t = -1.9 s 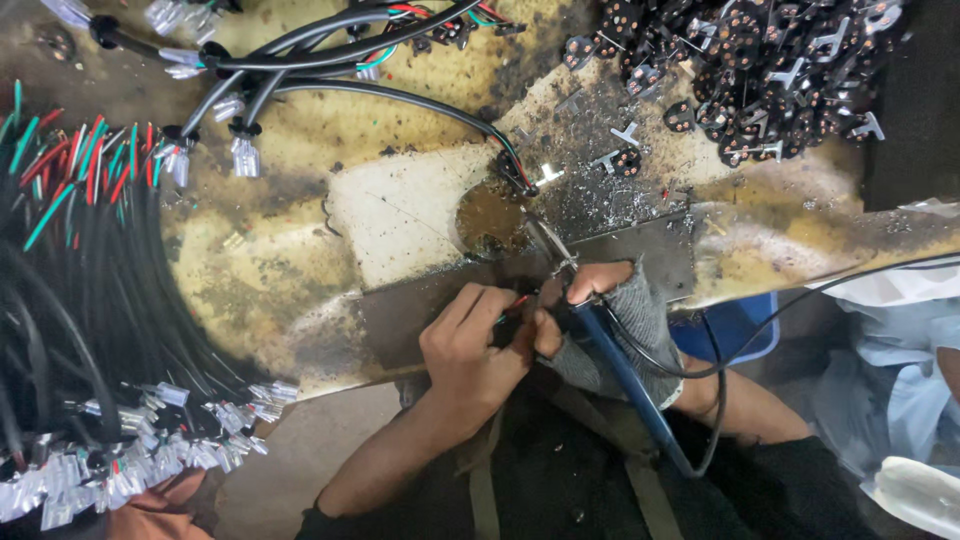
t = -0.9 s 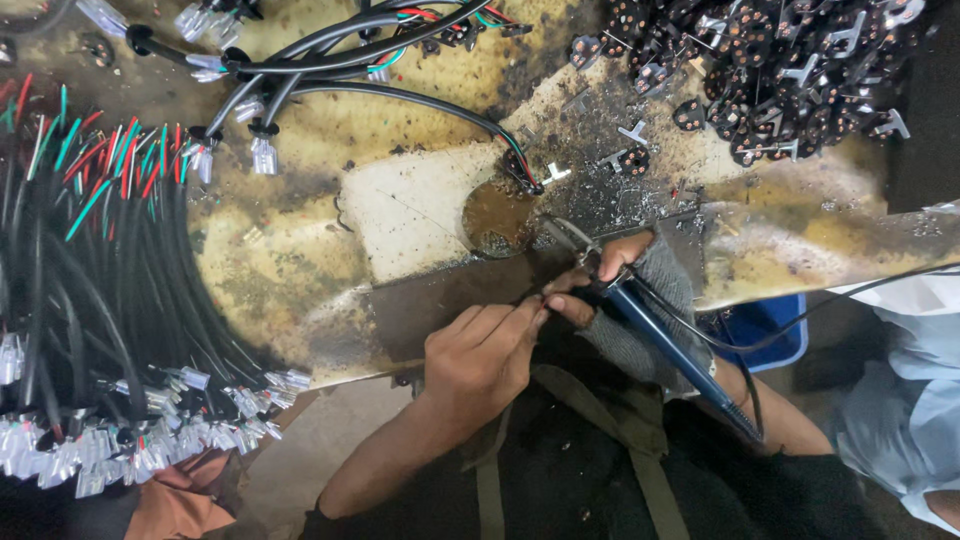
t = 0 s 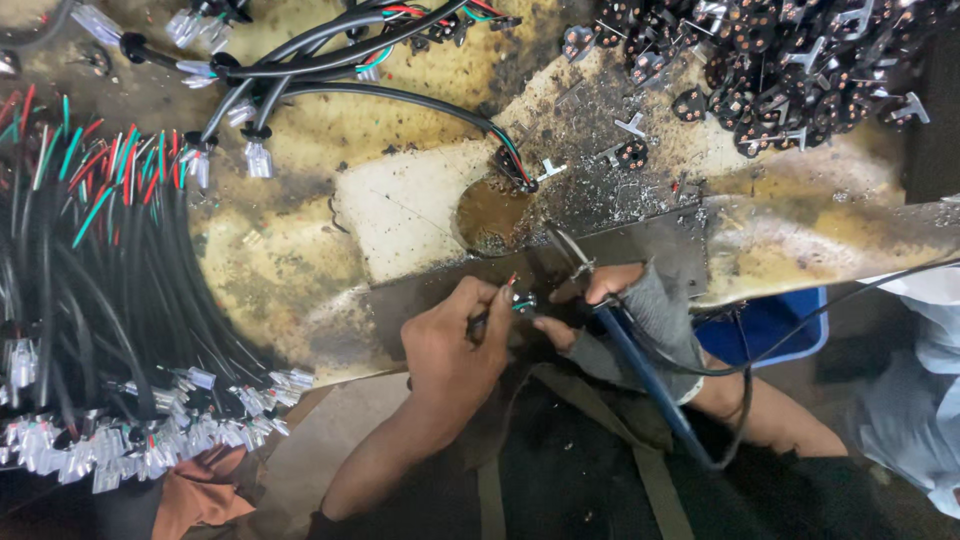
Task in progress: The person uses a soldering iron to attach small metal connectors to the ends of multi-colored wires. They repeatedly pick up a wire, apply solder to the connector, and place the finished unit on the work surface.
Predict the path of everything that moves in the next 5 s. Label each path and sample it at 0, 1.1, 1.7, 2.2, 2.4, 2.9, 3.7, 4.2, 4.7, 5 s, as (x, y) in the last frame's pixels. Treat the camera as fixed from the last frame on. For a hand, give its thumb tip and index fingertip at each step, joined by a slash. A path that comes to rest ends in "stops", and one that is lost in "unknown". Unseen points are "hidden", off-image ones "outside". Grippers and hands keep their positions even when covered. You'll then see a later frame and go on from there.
blue-handled soldering iron: (627, 345) (631, 353) (691, 393) (698, 390) (683, 393) (692, 409) (691, 416) (669, 387) (629, 364) (626, 359)
black cable with colored wires: (477, 327) (504, 337) (511, 338) (511, 337) (519, 334) (517, 367) stops
round black connector with metal T-tab: (523, 301) (540, 306) (542, 301) (541, 303) (542, 302) (546, 308) (547, 310) (546, 304) (538, 308) (542, 318)
left hand: (506, 294)/(496, 307) (534, 313)/(519, 315) (538, 314)/(523, 314) (540, 313)/(520, 315) (546, 313)/(522, 314) (544, 320)/(528, 307) (545, 333)/(526, 311) (543, 326)/(528, 312) (533, 322)/(520, 310) (536, 321)/(528, 316)
right hand: (557, 322)/(596, 293) (586, 329)/(614, 286) (631, 342)/(640, 351) (623, 341)/(629, 356) (614, 345)/(622, 345) (629, 351)/(634, 363) (625, 355)/(625, 370) (619, 351)/(635, 338) (600, 328)/(587, 316) (592, 328)/(589, 315)

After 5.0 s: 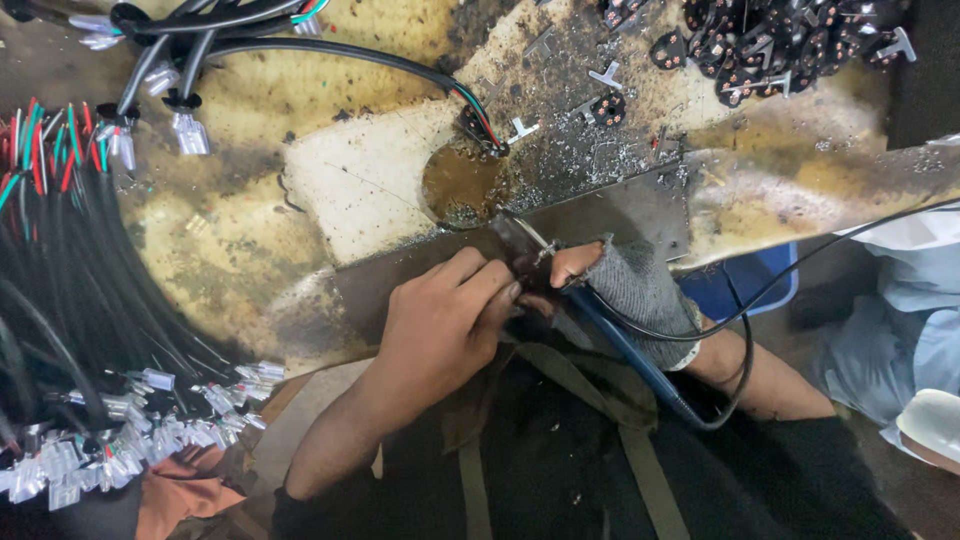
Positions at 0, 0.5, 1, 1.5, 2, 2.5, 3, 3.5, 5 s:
blue-handled soldering iron: (606, 324) (612, 325) (652, 370) (665, 366) (683, 365) (699, 351) (739, 256) (725, 144) (688, 266)
round black connector with metal T-tab: (519, 288) (523, 292) (533, 279) (541, 282) (538, 285) (536, 284) (528, 275) (530, 266) (537, 272)
round black connector with metal T-tab: hidden hidden hidden hidden hidden hidden (673, 52) (672, 62) (614, 202)
right hand: (571, 294)/(567, 282) (570, 300)/(564, 282) (598, 312)/(600, 313) (608, 327)/(615, 315) (613, 305)/(621, 314) (626, 309)/(637, 304) (665, 199)/(669, 167) (702, 75)/(731, 61) (632, 215)/(635, 161)

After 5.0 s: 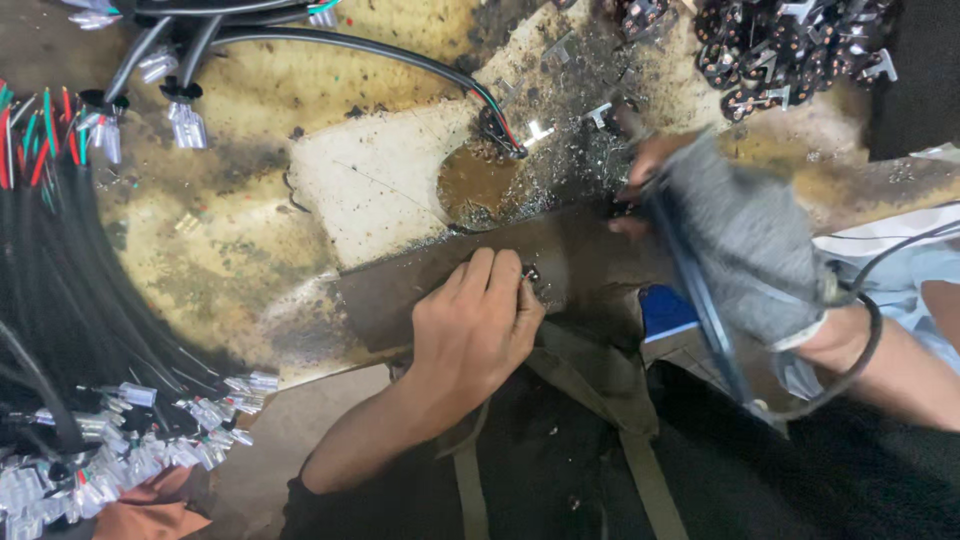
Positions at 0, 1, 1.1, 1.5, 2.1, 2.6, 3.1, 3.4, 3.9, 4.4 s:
blue-handled soldering iron: (687, 270) (648, 308) (655, 313) (636, 305) (619, 301) (617, 289) (675, 272) (653, 275) (651, 279) (641, 289)
black cable with colored wires: (499, 345) (498, 348) (498, 348) (496, 344) (373, 335) (328, 104) stops
black cable with colored wires: hidden hidden hidden hidden hidden hidden (516, 329) (486, 323) (484, 314) (472, 318)
round black connector with metal T-tab: (533, 276) (544, 284) (545, 280) (540, 275) (498, 290) outside stops
round black connector with metal T-tab: (618, 207) (552, 252) (547, 262) (545, 256) (542, 257) (530, 256) stops
left hand: (529, 283)/(513, 280) (528, 294)/(520, 280) (530, 294)/(520, 282) (527, 289)/(514, 276) (373, 336)/(367, 314) (137, 319)/(130, 333) (526, 350)/(508, 329) (541, 303)/(529, 303) (524, 279)/(517, 284) (521, 289)/(511, 282)
right hand: (631, 221)/(636, 168) (590, 286)/(625, 252) (575, 281)/(616, 249) (561, 272)/(607, 247) (541, 269)/(585, 249) (552, 269)/(592, 226) (587, 263)/(632, 226) (555, 276)/(609, 229) (559, 280)/(611, 231) (547, 268)/(600, 233)

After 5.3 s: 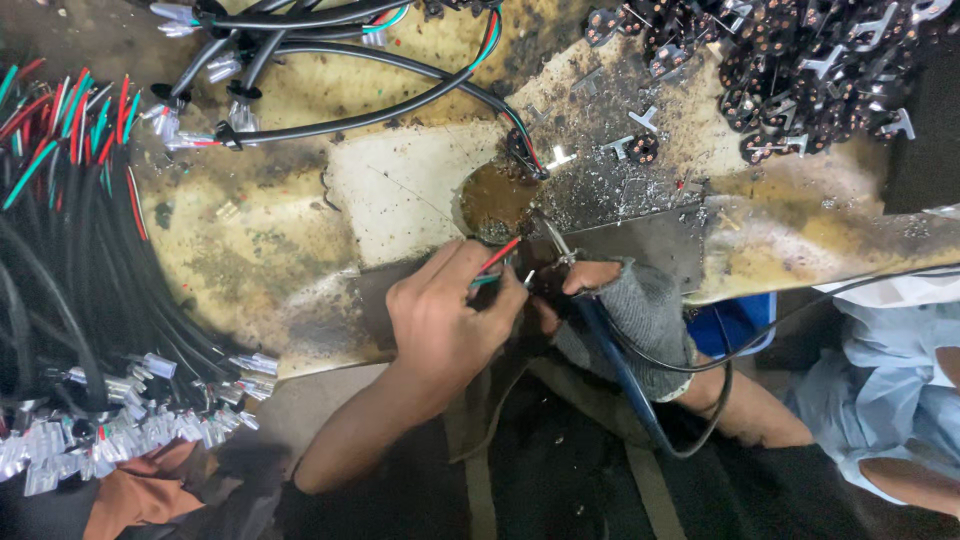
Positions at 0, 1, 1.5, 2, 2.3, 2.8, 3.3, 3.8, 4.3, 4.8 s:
blue-handled soldering iron: (607, 342) (648, 396) (672, 392) (672, 396) (680, 342) (632, 329) (626, 325) (625, 342) (599, 347) (618, 352)
black cable with colored wires: (477, 300) (501, 329) (505, 331) (506, 330) (506, 327) (483, 330) (478, 329) (466, 312) (474, 347) (488, 324)
round black connector with metal T-tab: (535, 282) (538, 300) (541, 300) (539, 296) (538, 294) (529, 295) stops
left hand: (508, 263)/(491, 265) (538, 304)/(523, 294) (538, 304)/(524, 293) (540, 305)/(525, 296) (535, 302)/(519, 297) (518, 291)/(514, 283) (513, 293)/(511, 284) (497, 270)/(479, 288) (525, 330)/(525, 324) (521, 301)/(502, 307)
right hand: (584, 285)/(571, 289) (601, 344)/(605, 357) (624, 329)/(624, 331) (615, 332)/(628, 347) (592, 309)/(619, 292) (550, 297)/(588, 272) (536, 288)/(585, 260) (547, 312)/(591, 282) (558, 338)/(562, 295) (562, 327)/(596, 286)

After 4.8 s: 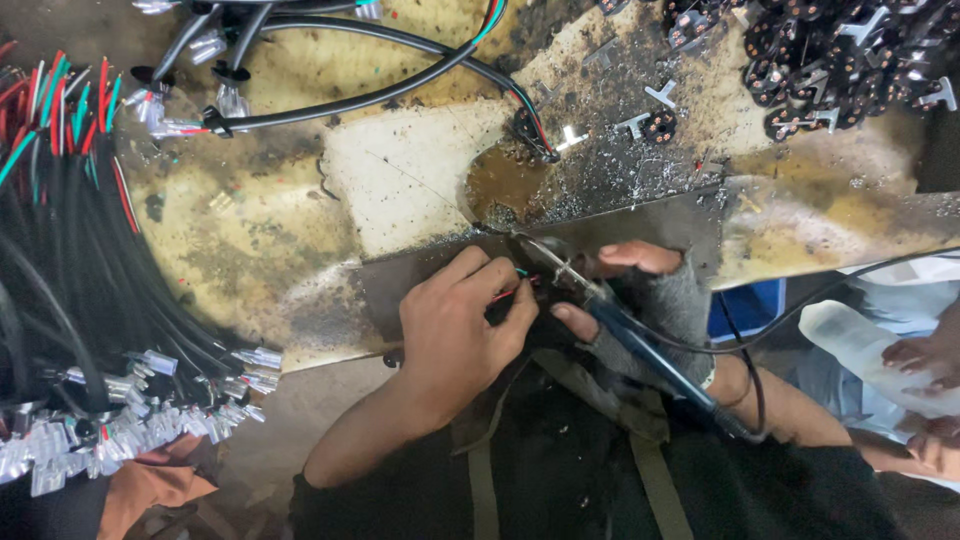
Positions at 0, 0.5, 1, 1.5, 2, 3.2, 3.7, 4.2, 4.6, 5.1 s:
blue-handled soldering iron: (630, 339) (646, 389) (645, 379) (676, 380) (704, 364) (647, 331) (626, 358) (658, 312) (622, 324) (606, 315)
black cable with colored wires: (495, 312) (501, 314) (503, 311) (505, 315) (503, 314) (510, 306) (511, 304) (515, 308) (460, 331) (325, 13)
left hand: (529, 288)/(509, 294) (532, 287)/(511, 297) (533, 283)/(510, 295) (533, 286)/(511, 299) (533, 287)/(508, 297) (533, 280)/(511, 289) (531, 280)/(509, 283) (533, 279)/(514, 283) (502, 302)/(468, 270) (189, 272)/(105, 290)
right hand: (571, 313)/(607, 271) (605, 326)/(615, 335) (600, 316)/(606, 325) (611, 323)/(627, 313) (618, 315)/(622, 326) (622, 257)/(623, 253) (604, 285)/(597, 260) (575, 263)/(625, 225) (555, 273)/(586, 249) (554, 283)/(572, 259)

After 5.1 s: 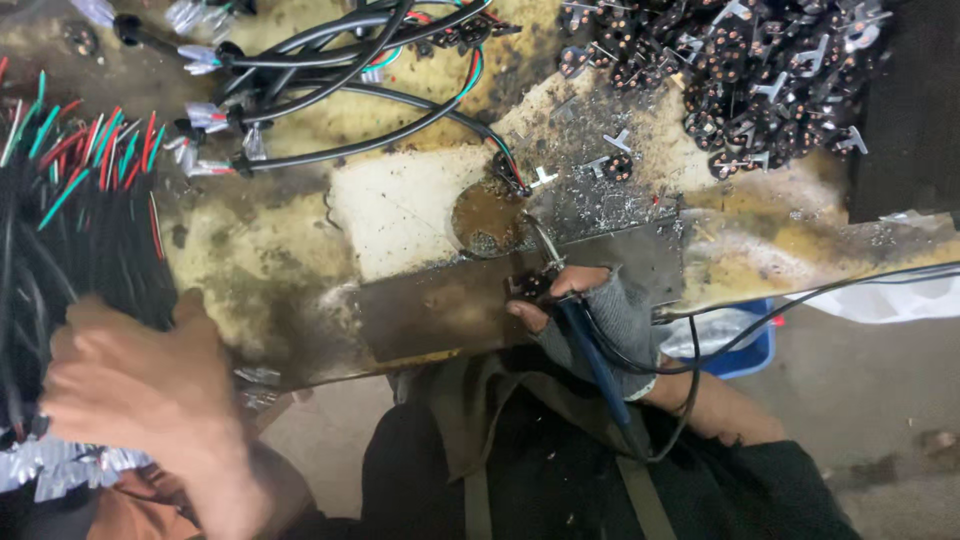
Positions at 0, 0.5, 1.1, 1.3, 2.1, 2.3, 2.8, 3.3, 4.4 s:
blue-handled soldering iron: (588, 342) (650, 351) (672, 320) (669, 323) (647, 320) (653, 321) (639, 330) (640, 326) (598, 363)
black cable with colored wires: hidden hidden (519, 365) (498, 372) (509, 354) (494, 349) (486, 350) (488, 349) (467, 318)
left hand: (204, 300)/(128, 314) (189, 323)/(181, 333) (520, 382)/(511, 367) (504, 381)/(485, 393) (534, 318)/(541, 357) (536, 328)/(525, 316) (526, 317)/(516, 304) (530, 319)/(522, 297) (494, 287)/(482, 292)
right hand: (538, 312)/(555, 291) (586, 307)/(607, 279) (591, 279)/(642, 253) (573, 296)/(618, 272) (557, 298)/(587, 265) (568, 304)/(611, 270) (561, 301)/(598, 284) (554, 287)/(608, 257) (541, 340)/(567, 297)

